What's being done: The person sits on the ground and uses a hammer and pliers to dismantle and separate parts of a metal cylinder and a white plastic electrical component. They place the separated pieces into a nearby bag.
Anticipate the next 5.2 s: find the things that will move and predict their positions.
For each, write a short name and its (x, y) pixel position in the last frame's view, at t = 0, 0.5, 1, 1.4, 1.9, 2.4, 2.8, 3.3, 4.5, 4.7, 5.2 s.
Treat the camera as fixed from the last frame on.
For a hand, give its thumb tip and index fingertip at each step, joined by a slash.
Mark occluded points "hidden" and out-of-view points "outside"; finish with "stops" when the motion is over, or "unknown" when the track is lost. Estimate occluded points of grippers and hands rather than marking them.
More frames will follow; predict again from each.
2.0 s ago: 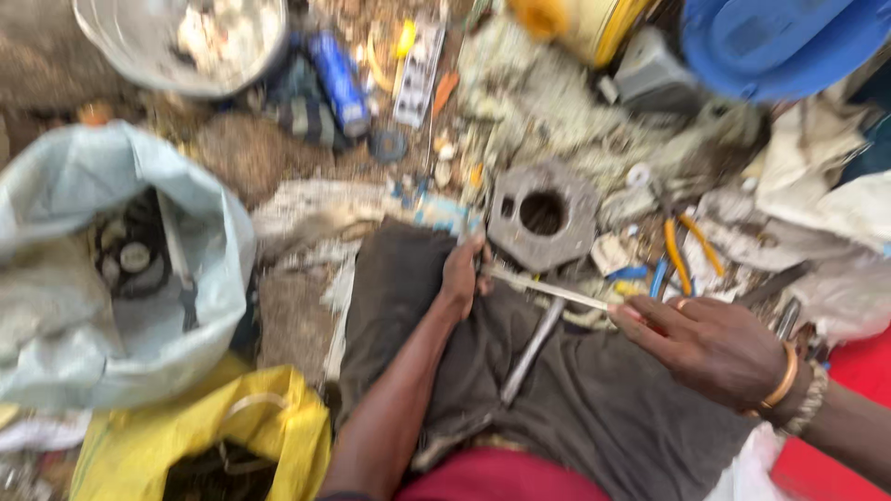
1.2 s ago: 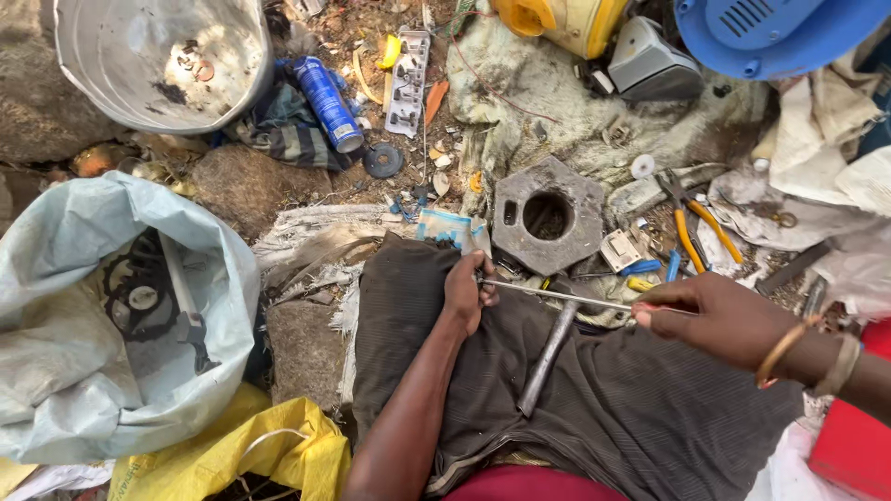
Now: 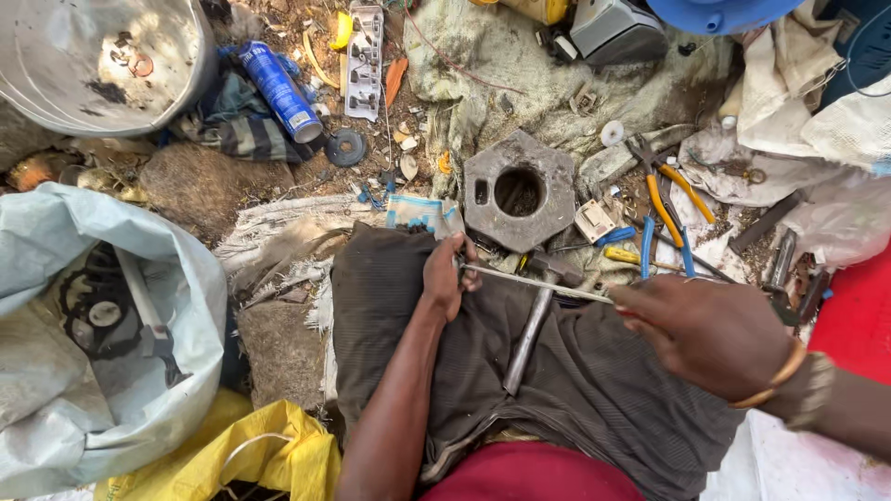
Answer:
red-handled screwdriver: (592, 296) (581, 284) (585, 273) (572, 266) (580, 285) (581, 277) (584, 274) (579, 278) (589, 266) (582, 253) (581, 250)
right hand: (635, 320)/(616, 285) (644, 290)/(620, 260) (650, 280)/(642, 248) (636, 296)/(620, 262) (626, 295)/(632, 291) (638, 285)/(642, 288) (644, 287)/(640, 263) (628, 288)/(624, 253) (656, 278)/(656, 277) (669, 274)/(624, 240) (665, 272)/(627, 233)

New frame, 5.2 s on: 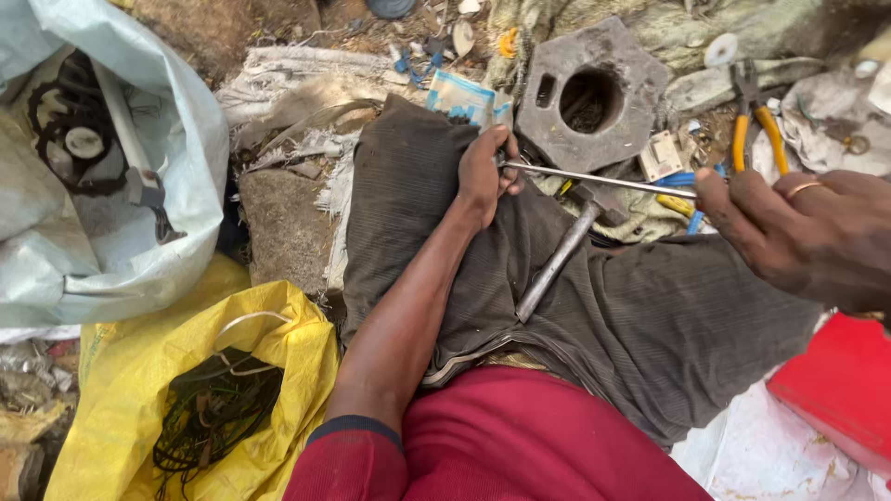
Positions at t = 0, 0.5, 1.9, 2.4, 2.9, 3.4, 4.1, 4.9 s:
red-handled screwdriver: (651, 188) (651, 184) (732, 180) (709, 148) stops
small metal part: (500, 160) (500, 161) (509, 174) (603, 204) (594, 217) hidden hidden hidden
left hand: (498, 128)/(506, 154) (499, 132)/(509, 156) (518, 131)/(543, 156) (497, 203)/(487, 171) (444, 226)/(433, 199) (433, 213)/(429, 194) (492, 367)/(490, 350) (398, 286)/(395, 319)
right hand: (735, 234)/(708, 180) (734, 235)/(702, 182) (744, 215)/(761, 202) (612, 193)/(594, 176) (597, 223)/(588, 201) outside (607, 308)/(611, 291) (651, 120)/(684, 81)

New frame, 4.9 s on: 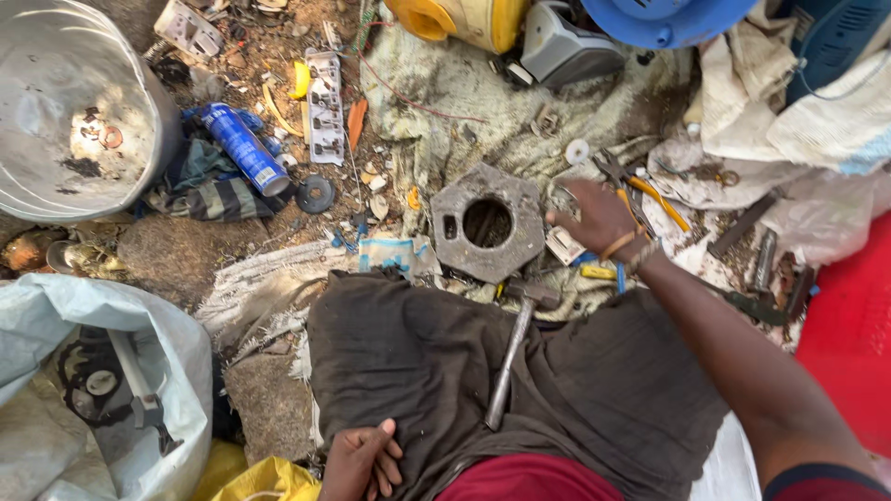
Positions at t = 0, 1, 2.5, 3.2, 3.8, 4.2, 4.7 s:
grey and white clothes iron: (567, 49) (564, 71) (561, 162) stops
black metal set-top box: hidden hidden (590, 57) (543, 192) (549, 228) (557, 210) (681, 190)
left hand: (387, 422)/(392, 456) (396, 432)/(394, 465) (388, 431)/(393, 451) (387, 402)/(393, 440) (396, 395)/(406, 430) (407, 402)/(415, 424) (453, 352)/(452, 341)
right hand: (548, 217)/(561, 180) (518, 97)/(556, 47) (598, 65)/(602, 75) (595, 214)/(604, 207) (603, 242)/(606, 247) (624, 230)/(636, 234) (730, 258)/(702, 237)

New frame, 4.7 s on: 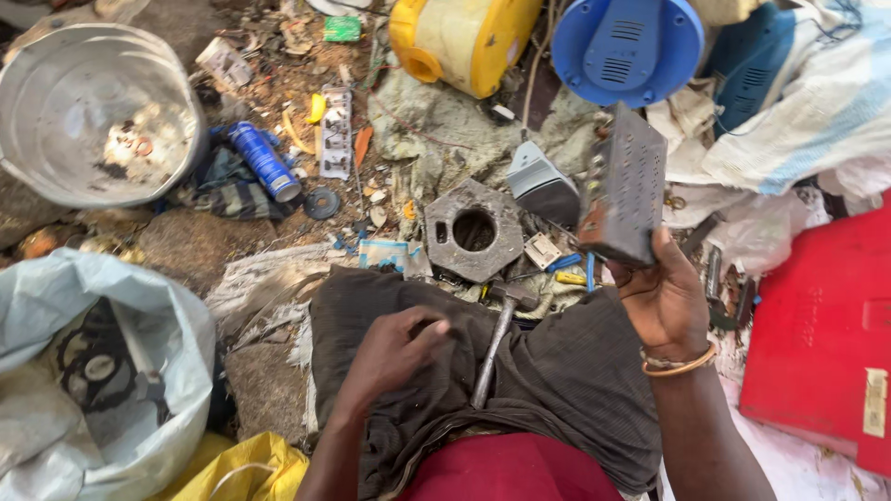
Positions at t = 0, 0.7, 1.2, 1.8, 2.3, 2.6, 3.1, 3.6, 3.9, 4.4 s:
grey and white clothes iron: (543, 184) (543, 184) (543, 184) (543, 184) (543, 184) (543, 184) (533, 173) (536, 198) (542, 246) (463, 388)
black metal set-top box: (624, 184) (689, 148) (730, 142) (538, 332) hidden hidden hidden hidden hidden hidden
white power cord: (533, 77) (533, 77) (533, 77) (533, 77) (533, 77) (533, 77) (533, 77) (531, 88) (547, 117) (462, 173)
left hand: (442, 327)/(440, 323) (371, 346)/(378, 358) (373, 344)/(381, 358) (392, 345)/(401, 358) (391, 341)/(399, 352) (392, 342)/(400, 355) (387, 351)/(393, 367) (386, 346)/(391, 364) (387, 346)/(392, 363) (492, 391)/(501, 329)
right hand: (664, 235)/(643, 221) (754, 183)/(699, 180) (772, 190)/(729, 186) (527, 314)/(519, 292) (412, 54)/(412, 52) (492, 297)/(486, 292) (541, 208)/(561, 193) (515, 162)/(523, 163) (547, 188)/(554, 214) (450, 363)/(459, 355)

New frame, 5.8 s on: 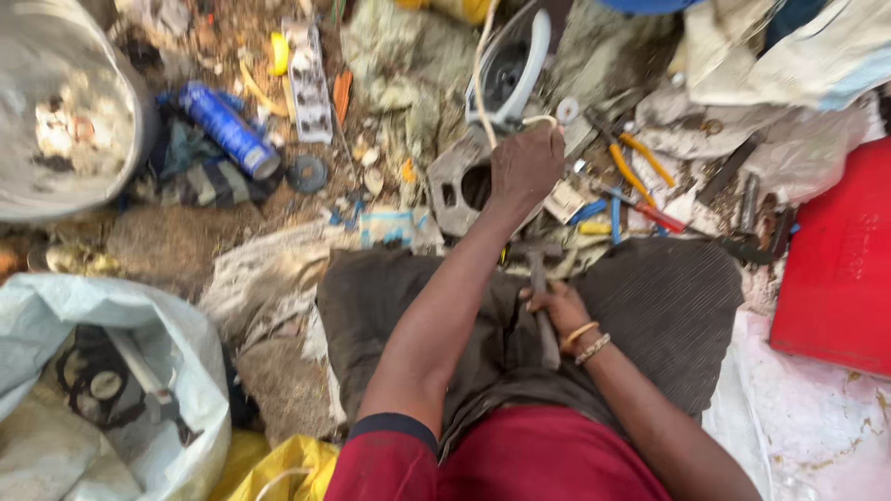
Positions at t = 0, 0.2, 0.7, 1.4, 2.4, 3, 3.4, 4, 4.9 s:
grey and white clothes iron: (515, 63) (562, 34) (576, 131) (555, 73) stops
metal-handled hammer: (543, 309) (543, 304) (551, 305) (695, 215) (602, 152) (591, 198) (586, 227) (580, 266) (554, 318)
white power cord: (480, 90) outside (479, 98) (428, 71) (438, 94) (433, 85) (432, 88) (454, 114) (465, 329)
left hand: (559, 126)/(548, 142) (645, 42)/(627, 58) (467, 175)/(463, 177) (487, 138)/(480, 138) (495, 197)/(493, 207) (493, 203)/(494, 208) (500, 207)/(497, 214) (517, 221)/(500, 232) outside
right hand: (528, 304)/(522, 288) (528, 291)/(521, 277) (534, 277)/(533, 280) (654, 225)/(681, 200) (587, 162)/(596, 154) (568, 214)/(574, 204) (768, 44)/(791, 28) (556, 267)/(556, 267) (515, 198)/(534, 208)

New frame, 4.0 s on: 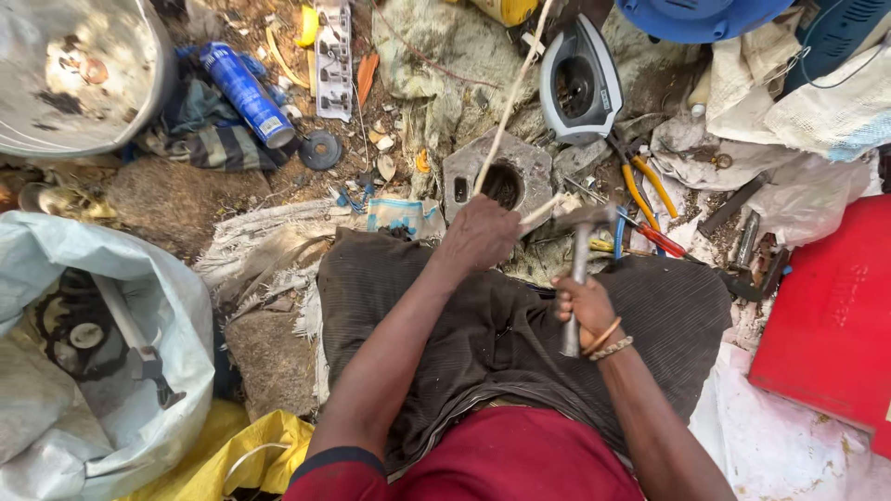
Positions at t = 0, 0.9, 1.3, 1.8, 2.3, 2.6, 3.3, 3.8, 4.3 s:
metal-handled hammer: (578, 278) (554, 324) stops
white power cord: (510, 104) (455, 306) (536, 172) (415, 274) (380, 302) (349, 331) (375, 271) (404, 112) (433, 121)
left hand: (523, 226)/(505, 235) (204, 495)/(237, 471) (500, 406)/(478, 352) (341, 461)/(345, 448) (236, 480)/(247, 464) (191, 455)/(199, 444) (172, 270)/(195, 254) (432, 192)/(428, 191) (449, 191)/(466, 198)
right hand: (553, 277)/(553, 277) (528, 203)/(545, 215) (462, 373)/(481, 361) (460, 145)/(501, 129) (495, 241)/(506, 238) (482, 272)/(489, 277) (499, 264)/(513, 268) (492, 254)/(493, 246) (488, 254)/(502, 219)

